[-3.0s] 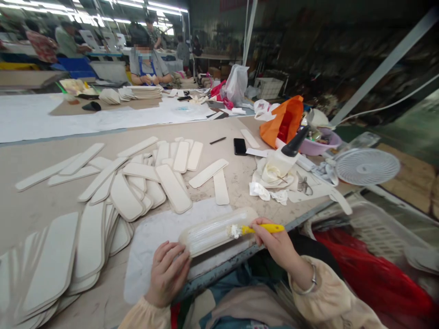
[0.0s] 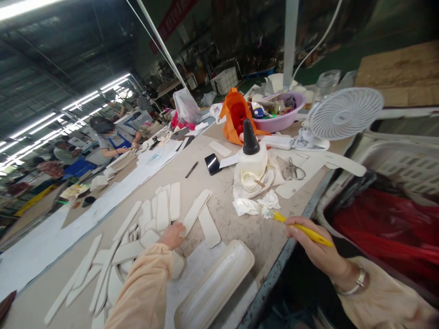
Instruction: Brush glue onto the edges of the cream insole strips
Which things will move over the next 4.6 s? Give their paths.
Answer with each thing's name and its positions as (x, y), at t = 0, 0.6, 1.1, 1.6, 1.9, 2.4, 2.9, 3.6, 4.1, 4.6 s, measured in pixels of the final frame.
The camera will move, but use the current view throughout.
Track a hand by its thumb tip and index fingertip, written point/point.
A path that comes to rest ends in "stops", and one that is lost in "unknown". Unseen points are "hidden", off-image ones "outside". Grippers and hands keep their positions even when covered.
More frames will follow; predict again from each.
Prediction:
yellow glue brush: (299, 228) (291, 230) (289, 242) (287, 292) (266, 274) (239, 243) (236, 239) (235, 241) (209, 301) (241, 264)
thin cream insole strip: (196, 212) (193, 216) (187, 286) outside outside (205, 297) (206, 295) (203, 297) stops
left hand: (187, 236)/(186, 229) (180, 236)/(178, 232) outside/(148, 328) outside outside (173, 328)/(170, 320) (177, 327)/(175, 316) (179, 328)/(176, 318) (182, 326)/(178, 316) (183, 325)/(179, 316)
right hand: (294, 230)/(289, 225) (288, 233)/(282, 229) (284, 250)/(279, 243) (275, 315)/(285, 300) (256, 290)/(266, 282) (229, 253)/(237, 250) (229, 249)/(232, 246) (230, 250)/(230, 246) outside/(212, 318) (241, 289)/(241, 277)

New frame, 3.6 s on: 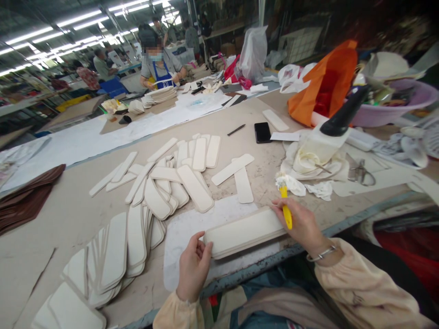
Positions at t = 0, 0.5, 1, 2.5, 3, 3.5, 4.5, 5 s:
yellow glue brush: (285, 204) (244, 235) (282, 224) (317, 226) (374, 220) outside outside outside
thin cream insole strip: (243, 230) (220, 234) stops
cream insole strip with tan border: (195, 188) (195, 188) (195, 188) (188, 191) (300, 240) outside (426, 298) (382, 291)
left hand: (211, 242)/(206, 234) (215, 241)/(205, 234) (216, 241)/(206, 235) (183, 192)/(186, 194) (257, 249)/(243, 243) unknown
right hand: (276, 209)/(276, 206) (244, 254)/(245, 247) (276, 240)/(278, 233) (307, 240)/(310, 233) (357, 229)/(356, 221) outside outside (404, 296)/(422, 285)

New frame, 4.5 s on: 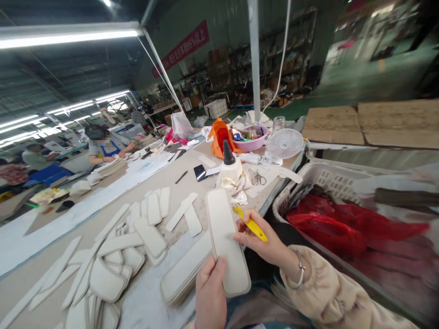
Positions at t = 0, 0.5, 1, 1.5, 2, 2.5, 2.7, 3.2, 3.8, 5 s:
yellow glue brush: (248, 221) (245, 231) (236, 241) (236, 251) (236, 246) (234, 246) (236, 250) (242, 255) (252, 228) (248, 231)
cream insole strip with tan border: (227, 241) (227, 249) (208, 246) (206, 249) (199, 246) (199, 249) (201, 251) (203, 257) (216, 267) (235, 267)
left hand: (225, 257)/(230, 258) (220, 260)/(221, 257) (206, 255)/(210, 248) (193, 236)/(194, 231) (186, 237)/(182, 234) (184, 238)/(180, 234) (180, 239)/(177, 233) (165, 239)/(164, 231) (201, 240)/(205, 228) (224, 245)/(233, 243)
right hand: (238, 237)/(247, 226) (232, 246)/(244, 236) (226, 260)/(237, 245) (227, 270)/(237, 254) (227, 263)/(239, 249) (227, 264)/(239, 249) (228, 266)/(240, 252) (234, 269)/(244, 256) (238, 238)/(251, 234) (237, 243)/(247, 243)

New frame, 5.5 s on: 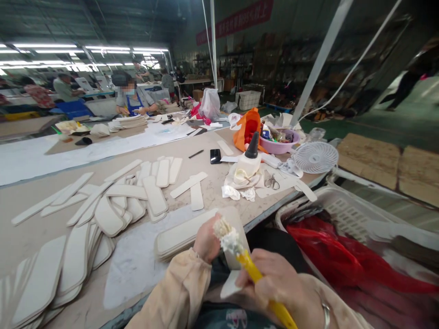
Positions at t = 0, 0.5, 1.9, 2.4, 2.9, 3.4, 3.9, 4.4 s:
yellow glue brush: (254, 272) (268, 233) (281, 206) (285, 196) (291, 201) (267, 225) (260, 239) (263, 262)
cream insole strip with tan border: (235, 247) (244, 245) (254, 255) (257, 254) (238, 237) (211, 220) (201, 227) (196, 256)
right hand: (244, 284)/(253, 297) (251, 233)/(262, 242) (264, 207)/(276, 208) (271, 198)/(280, 201) (274, 206)/(286, 204) (252, 230)/(265, 227) (245, 250)/(261, 242) (243, 272)/(259, 261)

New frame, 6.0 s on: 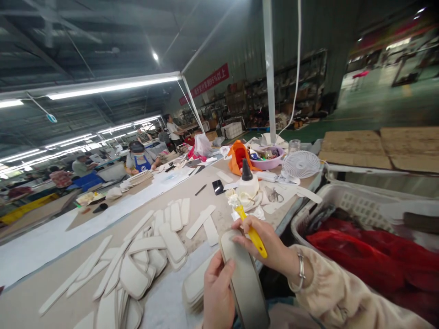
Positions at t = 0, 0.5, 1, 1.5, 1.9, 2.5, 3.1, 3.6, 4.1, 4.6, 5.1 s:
yellow glue brush: (250, 229) (256, 232) (255, 238) (252, 237) (248, 243) (266, 265) (247, 234) (247, 204) (255, 210) (270, 229) (269, 231)
cream insole strip with tan border: (245, 283) (241, 251) (244, 265) (243, 277) (235, 283) (231, 291) (232, 276) (251, 272) (251, 266) (256, 268) (256, 268)
right hand: (239, 240)/(247, 236) (245, 240)/(252, 239) (243, 242)/(251, 245) (242, 248)/(250, 243) (239, 251)/(248, 253) (242, 271)/(251, 272) (235, 245)/(244, 243) (236, 217)/(246, 211) (247, 215)/(253, 214) (264, 231)/(267, 232) (264, 238)/(266, 234)

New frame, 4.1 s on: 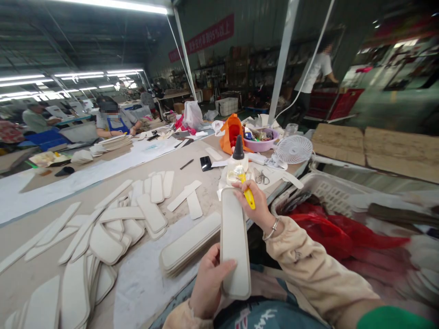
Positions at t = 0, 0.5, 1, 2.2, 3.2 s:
yellow glue brush: (246, 189) (254, 209) (252, 210) (250, 209) (255, 231)
cream insole strip with tan border: (235, 243) (235, 243) (235, 242) (237, 241) (233, 265)
left hand: (237, 261)/(235, 247) (228, 263)/(226, 258) (227, 260)/(225, 257) (228, 258)/(228, 257) (217, 257)/(221, 257)
right hand: (237, 193)/(244, 193) (248, 210)/(251, 211) (247, 216)/(249, 213) (238, 219)/(245, 213) (250, 255)/(258, 239)

